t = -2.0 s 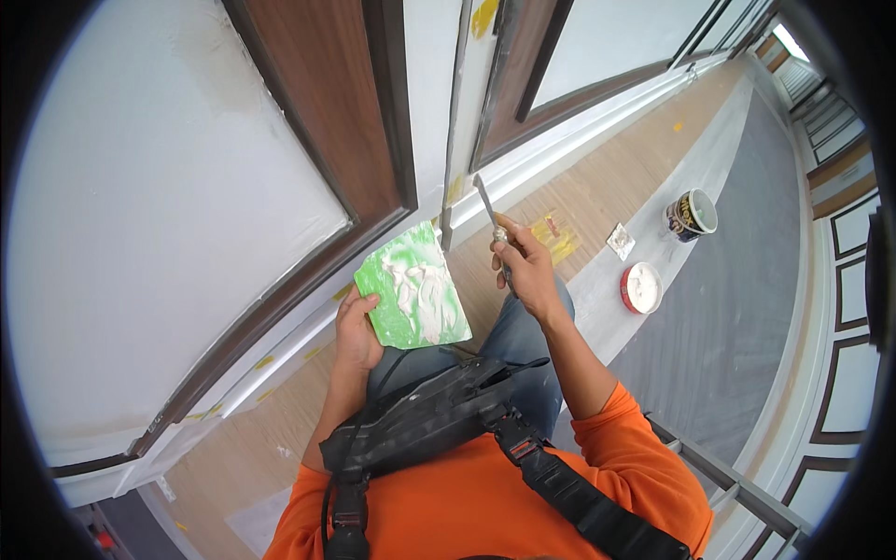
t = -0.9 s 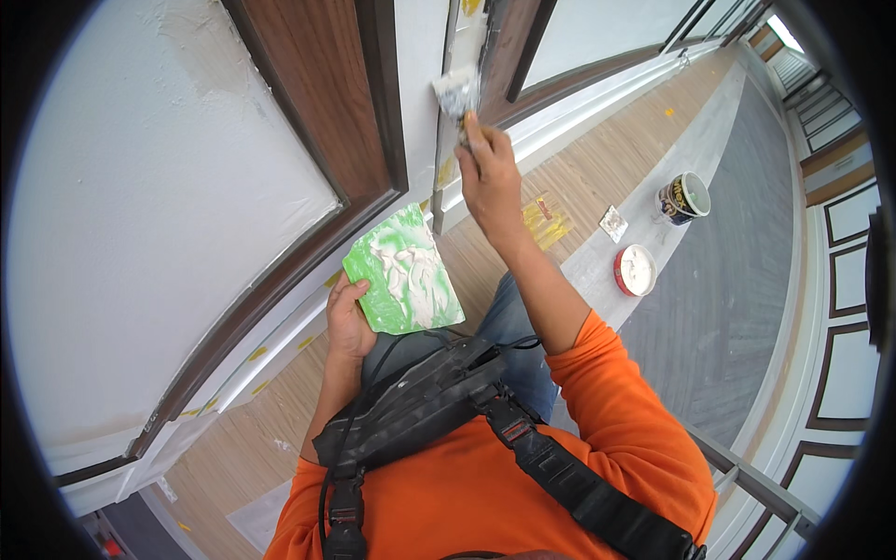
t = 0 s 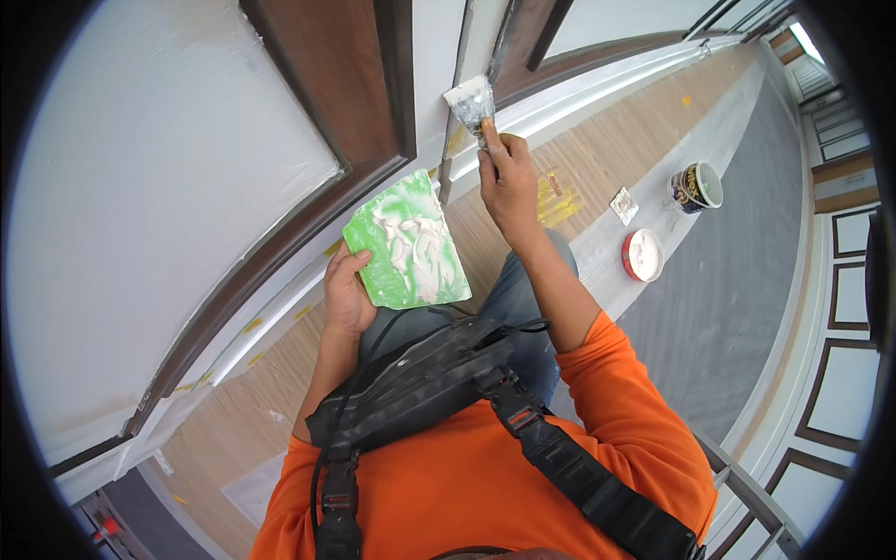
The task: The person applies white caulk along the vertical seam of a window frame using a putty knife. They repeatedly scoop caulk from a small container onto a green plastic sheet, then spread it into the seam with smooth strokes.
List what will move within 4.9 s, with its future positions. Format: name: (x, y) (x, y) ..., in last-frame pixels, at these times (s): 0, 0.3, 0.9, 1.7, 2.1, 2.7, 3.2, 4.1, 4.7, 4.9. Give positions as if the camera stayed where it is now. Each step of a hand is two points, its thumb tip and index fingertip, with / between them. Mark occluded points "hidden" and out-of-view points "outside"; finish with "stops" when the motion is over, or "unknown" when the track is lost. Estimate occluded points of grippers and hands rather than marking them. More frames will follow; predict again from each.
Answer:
green plastic sheet: (407, 245) (406, 244) (408, 246) (406, 246) (405, 245) (414, 239) (410, 203) (401, 235) stops
metal putty knife: (482, 134) (470, 153) (514, 67) (470, 165) (509, 79) (504, 225) (509, 237) (515, 119) (507, 161) (487, 141)
right hand: (483, 156)/(486, 119) (471, 175)/(473, 145) (509, 99)/(518, 51) (473, 186)/(474, 157) (508, 106)/(512, 60) (519, 235)/(497, 215) (528, 233)/(499, 229) (533, 138)/(517, 114) (513, 177)/(509, 148) (490, 160)/(493, 128)

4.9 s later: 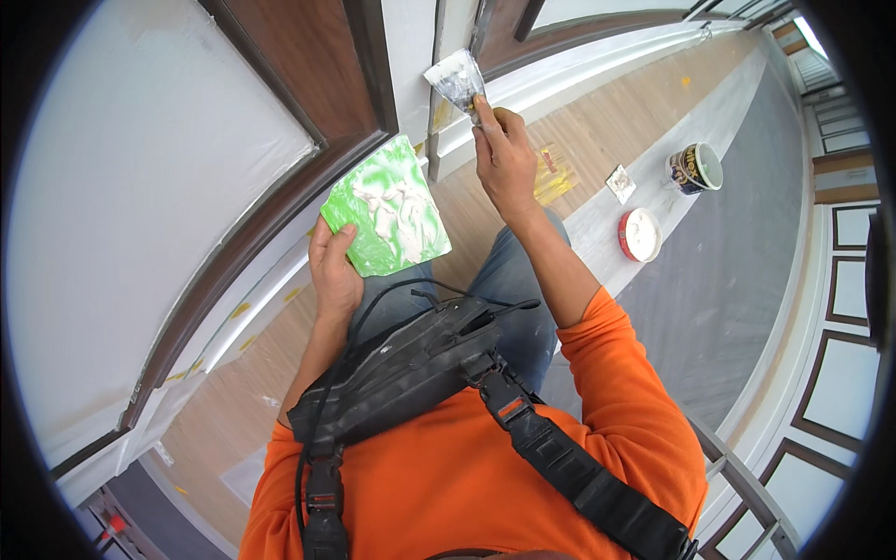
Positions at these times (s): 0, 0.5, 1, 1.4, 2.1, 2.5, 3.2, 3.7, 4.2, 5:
metal putty knife: (475, 113) (467, 105) (462, 158) (479, 113) (472, 110) (506, 121) (548, 4) (498, 79) (532, 100) (525, 122)
left hand: (350, 224)/(351, 196) (350, 228)/(348, 195) (349, 227)/(350, 197) (351, 225)/(351, 194) (351, 225)/(353, 195) (352, 227)/(351, 194) (355, 220)/(357, 189) (352, 222)/(355, 190) (351, 221)/(354, 189) (357, 215)/(373, 186)
right hand: (479, 133)/(481, 99) (468, 129)/(473, 96) (466, 177)/(467, 149) (482, 140)/(487, 105) (475, 135)/(477, 99) (505, 151)/(512, 111) (529, 18)/outside (493, 68)/(487, 18) (500, 119)/(516, 61) (509, 141)/(527, 101)

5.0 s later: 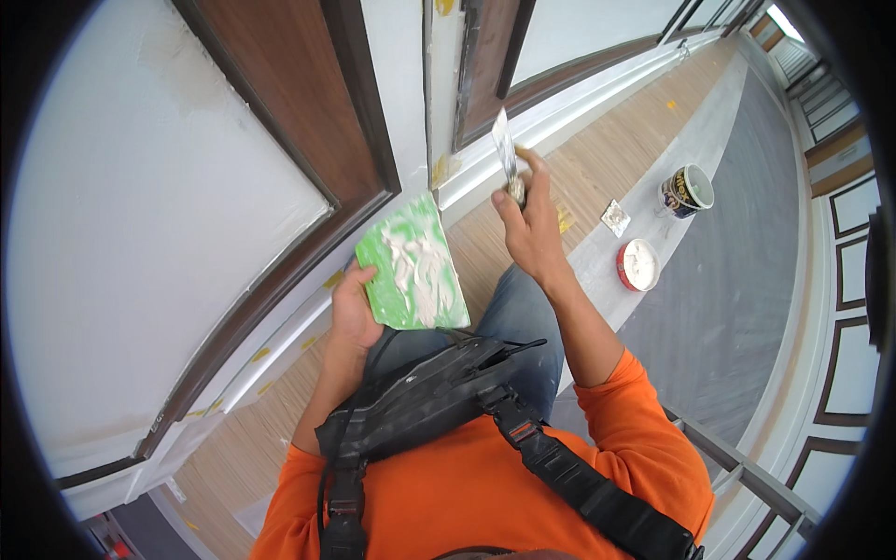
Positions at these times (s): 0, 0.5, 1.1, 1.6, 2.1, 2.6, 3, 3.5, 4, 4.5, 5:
green plastic sheet: (412, 267) (412, 271) (412, 272) (409, 263) (406, 265) (395, 241) (413, 195) (404, 197) (433, 184) (417, 231) (422, 258)
metal putty knife: (512, 175) (476, 85) (465, 154) (491, 179) (485, 121) (518, 207) (487, 256) (501, 241) (478, 264) (515, 222) (514, 42)
left hand: (371, 266)/(384, 240) (372, 275)/(383, 247) (371, 275)/(382, 246) (368, 272)/(378, 244) (367, 274)/(376, 245) (355, 256)/(357, 228) (383, 235)/(385, 203) (373, 227)/(377, 195) (397, 230)/(405, 186) (387, 256)/(398, 214) (388, 270)/(393, 241)
right hand: (499, 194)/(512, 156) (475, 114)/(486, 63) (463, 174)/(471, 129) (490, 189)/(489, 152) (474, 146)/(489, 112) (529, 212)/(507, 191) (499, 250)/(476, 254) (518, 236)/(485, 230) (488, 256)/(469, 268) (538, 217)/(501, 214) (544, 65)/(510, 38)

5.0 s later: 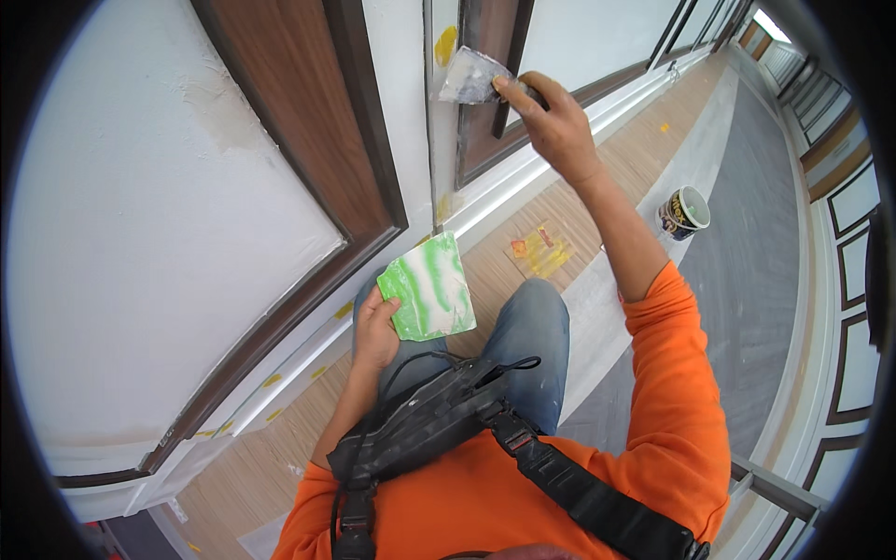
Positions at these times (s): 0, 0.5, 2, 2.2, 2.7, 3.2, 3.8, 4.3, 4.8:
metal putty knife: (503, 85) (558, 82) (462, 141) (471, 147) (472, 111) (506, 31) (543, 79) (529, 98) (509, 91)
right hand: (531, 105)/(498, 83) (583, 110)/(547, 79) (465, 171)/(466, 129) (473, 178)/(474, 138) (481, 145)/(478, 99) (545, 51)/(496, 36) (552, 105)/(540, 61) (531, 129)/(527, 89) (514, 121)/(511, 84)

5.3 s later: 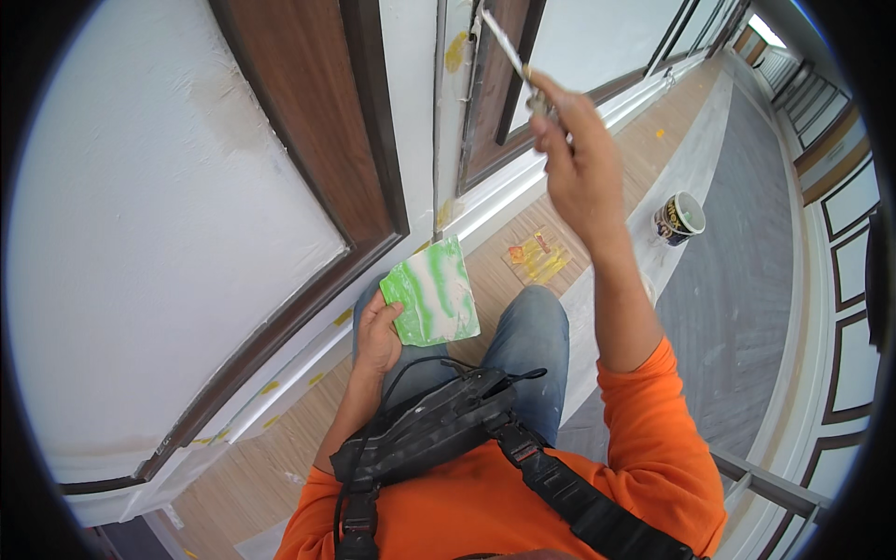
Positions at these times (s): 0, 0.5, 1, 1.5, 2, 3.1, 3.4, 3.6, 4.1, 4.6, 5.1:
green plastic sheet: (430, 294) (431, 294) (422, 298) (436, 285) (469, 257) (441, 226) (453, 243) (452, 245) (425, 215) (446, 219) (442, 235)
metal putty knife: (531, 84) (507, 85) (471, 164) (518, 220) (537, 237) (526, 275) (527, 269) (534, 269) (527, 288) (514, 283) (516, 283)
left hand: (399, 305)/(406, 280) (398, 305)/(406, 279) (389, 307)/(393, 279) (393, 285)/(405, 258) (425, 251)/(441, 231) (409, 264)/(408, 238) (418, 275)/(423, 248) (418, 273)/(426, 247) (394, 250)/(397, 227) (416, 258)/(413, 232) (419, 267)/(419, 241)
right hand: (535, 124)/(529, 81) (522, 117)/(508, 78) (483, 197)/(477, 159) (525, 240)/(510, 206) (531, 266)/(535, 236) (543, 270)/(516, 267) (544, 269)/(516, 255) (553, 267)/(522, 249) (545, 290)/(522, 277) (527, 282)/(508, 263) (535, 283)/(504, 260)

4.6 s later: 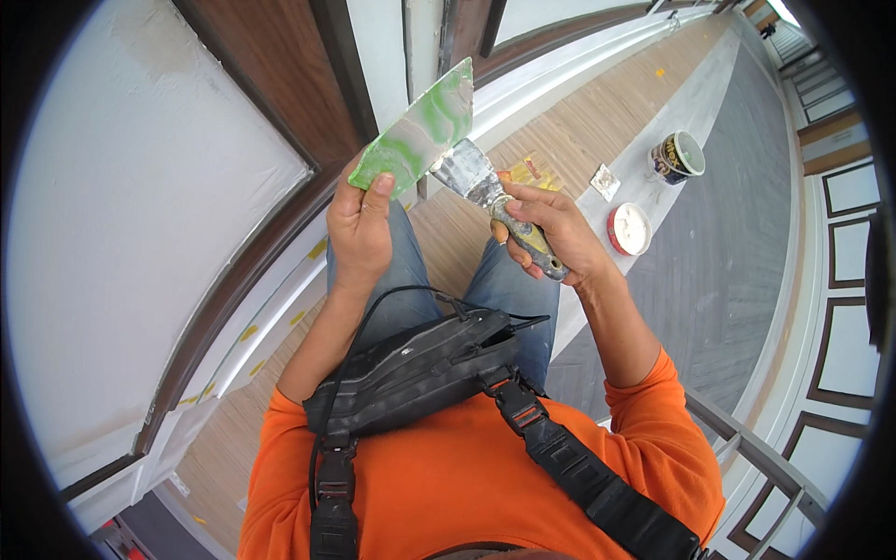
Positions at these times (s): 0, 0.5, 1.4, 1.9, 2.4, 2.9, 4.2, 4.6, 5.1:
green plastic sheet: (419, 133) (416, 153) (409, 122) (359, 133) (360, 146) (346, 137) (430, 154) (462, 126) (442, 124)
metal putty knife: (498, 204) (500, 203) (484, 219) (479, 210) (469, 218) (478, 200) (566, 231) (574, 229) (533, 225)
left hand: (384, 177)/(381, 149) (391, 189)/(390, 160) (371, 168)/(375, 137) (380, 179)/(383, 156) (397, 186)/(387, 155) (383, 185)/(381, 154) (421, 205)/(438, 188) (457, 182)/(461, 157) (460, 178)/(459, 149)
right hand: (514, 204)/(492, 183) (522, 203)/(487, 178) (499, 215)/(473, 206) (500, 216)/(469, 199) (484, 222)/(460, 200) (492, 206)/(469, 182) (586, 239)/(558, 222) (589, 239)/(568, 227) (545, 233)/(523, 222)

